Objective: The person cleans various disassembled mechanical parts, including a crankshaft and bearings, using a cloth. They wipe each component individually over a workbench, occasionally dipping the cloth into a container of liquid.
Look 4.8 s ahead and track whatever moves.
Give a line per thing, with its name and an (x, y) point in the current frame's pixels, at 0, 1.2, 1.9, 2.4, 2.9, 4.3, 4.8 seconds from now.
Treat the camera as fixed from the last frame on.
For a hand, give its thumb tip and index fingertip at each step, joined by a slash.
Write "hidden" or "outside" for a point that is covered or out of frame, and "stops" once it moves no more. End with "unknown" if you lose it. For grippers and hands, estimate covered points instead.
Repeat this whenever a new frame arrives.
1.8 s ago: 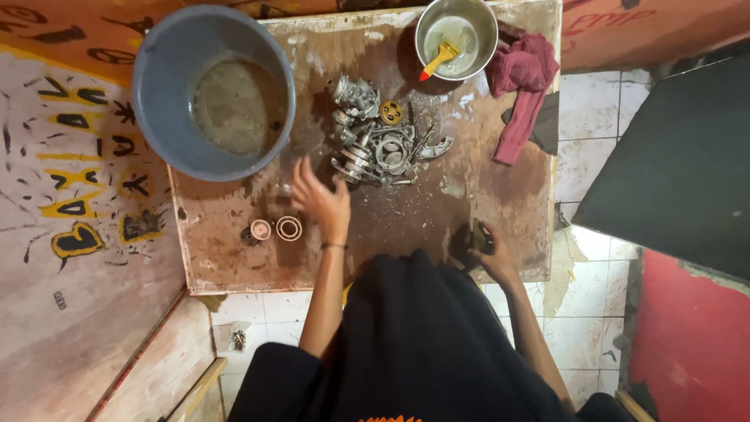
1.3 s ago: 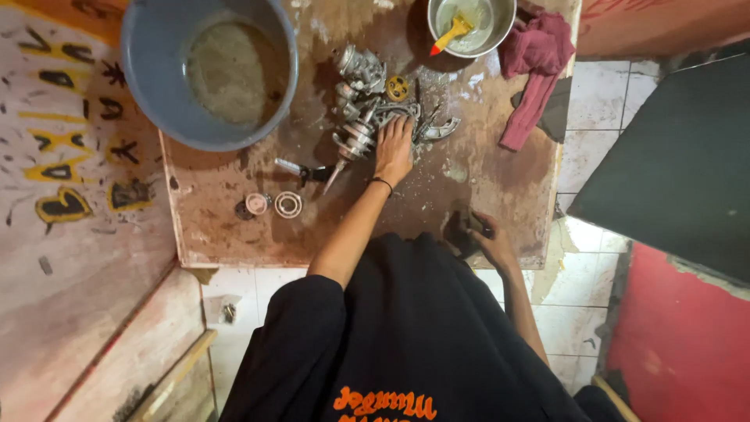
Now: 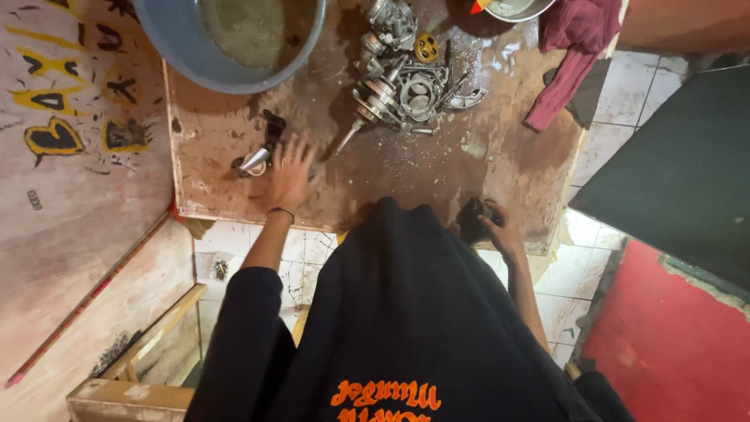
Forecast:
curved metal brake shoe: (466, 100) (477, 96) (441, 72) (412, 100) (489, 45) (511, 140) (516, 87)
olive green cloth: (475, 219) (483, 219) (491, 216) (529, 102) (514, 85) (534, 123) (505, 161)
left hand: (312, 172)/(305, 146) (463, 103)/(463, 99) (432, 74)/(443, 67) (395, 78)/(427, 73) (456, 46)/(515, 26) (490, 76)/(536, 75) (469, 75)/(520, 55)
right hand: (479, 217)/(485, 202) (485, 233)/(494, 226) (512, 207)/(507, 204) (537, 87)/(533, 76) (524, 101)/(570, 44) (522, 153)/(538, 126) (494, 176)/(496, 151)

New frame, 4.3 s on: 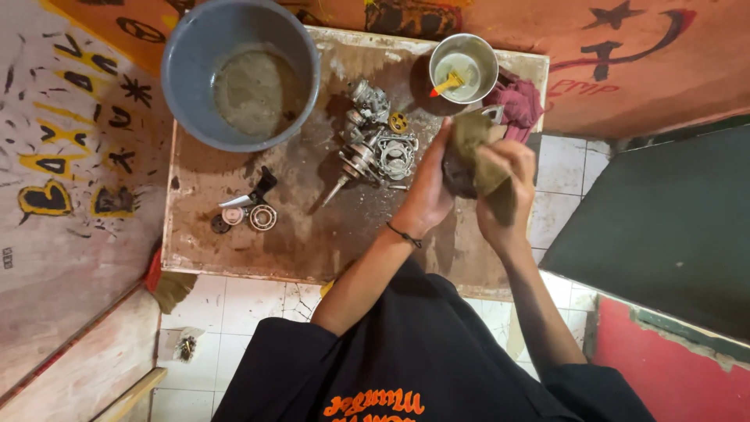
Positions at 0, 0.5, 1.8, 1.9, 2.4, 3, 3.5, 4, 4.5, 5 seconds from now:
curved metal brake shoe: (459, 164) (453, 121) (426, 145) (441, 149) (437, 124) (432, 137) (425, 127) (449, 138) (437, 151) (452, 170)
olive green cloth: (475, 152) (458, 184) (589, 172) (541, 162) (444, 180) (472, 197) (461, 201) (529, 143) (535, 169) (460, 127)
left hand: (441, 126)/(473, 125) (424, 121)/(459, 110) (409, 112)/(450, 92) (425, 119)/(466, 102) (408, 123)/(442, 118) (410, 114)/(428, 83) (415, 145)/(413, 84) (426, 129)/(448, 113) (409, 112)/(454, 114) (431, 131)/(446, 125)
right hand: (470, 177)/(477, 153) (452, 197)/(451, 176) (570, 172)/(581, 151) (518, 164)/(531, 144) (426, 215)/(431, 183) (447, 202)/(452, 167) (460, 209)/(451, 193) (586, 148)/(569, 86) (591, 147)/(571, 133) (471, 166)/(470, 146)

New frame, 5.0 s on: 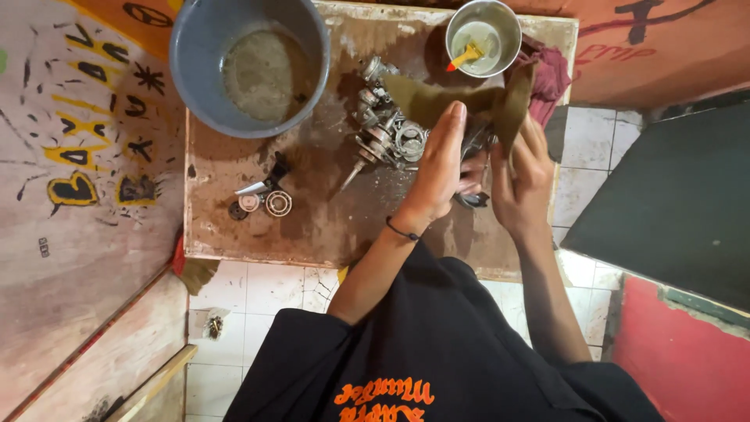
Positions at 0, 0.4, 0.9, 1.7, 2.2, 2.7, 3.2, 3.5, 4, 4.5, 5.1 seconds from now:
curved metal brake shoe: (471, 152) (464, 152) (474, 144) (463, 154) (475, 151) (454, 148) (471, 155) (495, 160) (498, 166) (500, 161) (500, 169)
olive green cloth: (480, 105) (491, 129) (493, 122) (489, 126) (491, 117) (570, 131) (531, 150) (547, 146) (547, 154) (574, 171) (533, 167)
left hand: (448, 110)/(465, 103) (456, 109)/(481, 117) (456, 120)/(463, 102) (462, 113)/(480, 113) (464, 116)/(461, 107) (461, 103)/(475, 134) (467, 106)/(487, 132) (487, 118)/(504, 149) (483, 137)/(501, 136) (482, 135)/(493, 160) (492, 167)/(497, 132)
right hand: (492, 148)/(491, 126) (498, 155)/(496, 130) (482, 177)/(484, 152) (490, 165)/(491, 145) (497, 154)/(494, 133) (622, 166)/(612, 137) (531, 168)/(528, 159) (533, 163)/(532, 169) (523, 174)/(523, 182) (548, 186)/(543, 204) (533, 189)/(535, 180)

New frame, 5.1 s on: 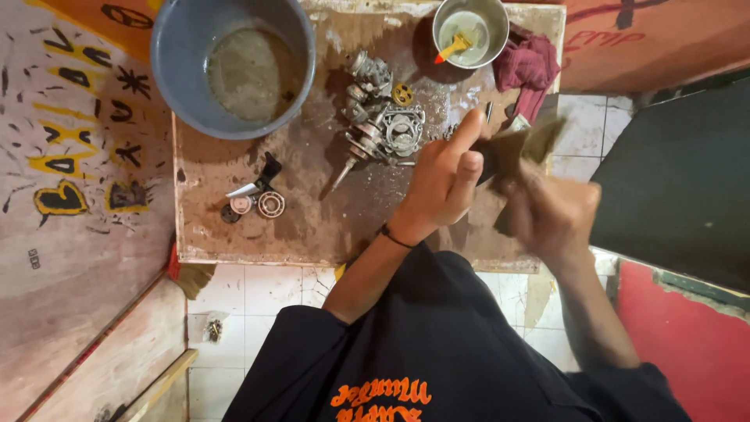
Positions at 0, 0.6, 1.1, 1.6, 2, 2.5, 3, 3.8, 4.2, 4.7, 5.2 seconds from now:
curved metal brake shoe: (486, 158) (496, 160) (495, 165) (449, 103) (445, 96) (462, 104) (432, 100) (426, 112) (452, 106) (448, 105) (442, 117)
olive green cloth: (521, 155) (541, 142) (532, 132) (486, 117) (469, 140) (480, 110) (443, 142) (442, 170) (461, 139) (438, 130) (435, 152)
left hand: (476, 157)/(482, 120) (480, 167)/(492, 126) (462, 163)/(493, 132) (417, 79)/(468, 89) (414, 87)/(455, 104) (440, 94)/(496, 75) (401, 80)/(474, 93) (406, 66)/(485, 94) (420, 88)/(458, 120) (417, 101)/(437, 105) (407, 103)/(440, 111)
right hand: (522, 177)/(524, 168) (529, 169)/(542, 187) (526, 169)/(541, 188) (479, 157)/(478, 130) (456, 170)/(456, 139) (472, 154)/(474, 130) (451, 173)/(448, 144) (471, 170)/(456, 150) (460, 146)/(462, 128) (458, 150)/(455, 137) (457, 166)/(463, 163)

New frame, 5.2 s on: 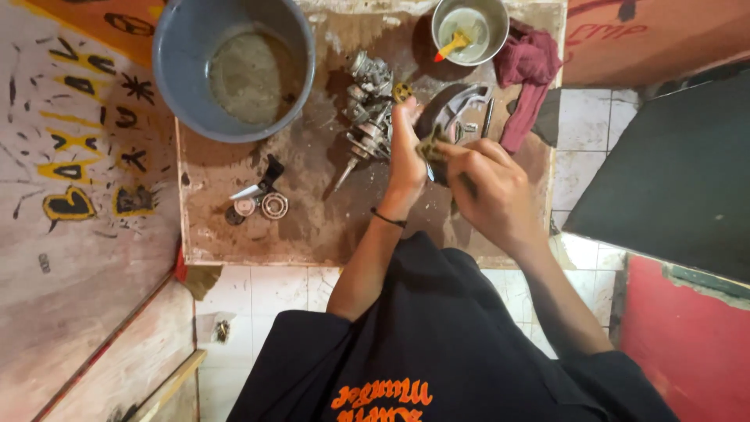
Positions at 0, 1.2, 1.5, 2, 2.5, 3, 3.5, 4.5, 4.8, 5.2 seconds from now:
curved metal brake shoe: (443, 114) (454, 151) (465, 129) (466, 136) (479, 134) (483, 131) (456, 125) (438, 119) (431, 111) (432, 109)
olive green cloth: (436, 150) (483, 130) (470, 151) (514, 122) (514, 118) (511, 139) (540, 132) (463, 135) (500, 125) (533, 115)
left hand: (407, 99)/(442, 107) (432, 98)/(473, 129) (433, 95)/(483, 128) (431, 95)/(481, 120) (458, 96)/(480, 153) (464, 99)/(484, 152) (436, 90)/(468, 127) (405, 76)/(445, 78) (398, 63)/(459, 98) (374, 85)/(448, 122)
right hand: (458, 164)/(464, 160) (487, 149)/(482, 133) (494, 151)/(485, 137) (529, 128)/(530, 106) (524, 125)/(522, 103) (529, 131)/(520, 107) (559, 109)/(568, 94) (458, 165)/(459, 108) (491, 146)/(514, 102) (513, 118)/(532, 100)

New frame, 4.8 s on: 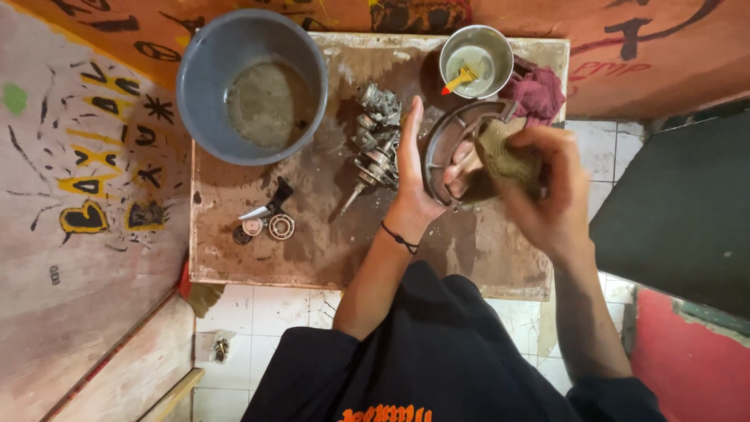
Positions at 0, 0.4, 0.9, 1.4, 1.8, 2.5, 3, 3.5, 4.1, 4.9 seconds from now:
curved metal brake shoe: (441, 143) (442, 141) (440, 135) (466, 144) (453, 132) (441, 131) (434, 153) (448, 145) (441, 142) (466, 158)
olive green cloth: (506, 158) (537, 150) (459, 197) (480, 212) (485, 214) (502, 213) (462, 227) (478, 220) (539, 188) (575, 154)
left hand: (411, 99)/(467, 133) (389, 118)/(457, 154) (396, 135)/(453, 146) (435, 155)/(468, 160) (414, 119)/(464, 145) (400, 112)/(454, 143) (391, 155)/(438, 170) (406, 146)/(454, 168) (408, 119)/(450, 147) (446, 126)/(476, 169)
right hand: (497, 177)/(519, 139) (518, 152)/(535, 137) (453, 193)/(456, 178) (479, 195)/(474, 191) (488, 203)/(482, 192) (501, 205)/(508, 184) (476, 224)/(464, 192) (474, 204)/(471, 185) (524, 173)/(536, 155) (594, 155)/(589, 119)

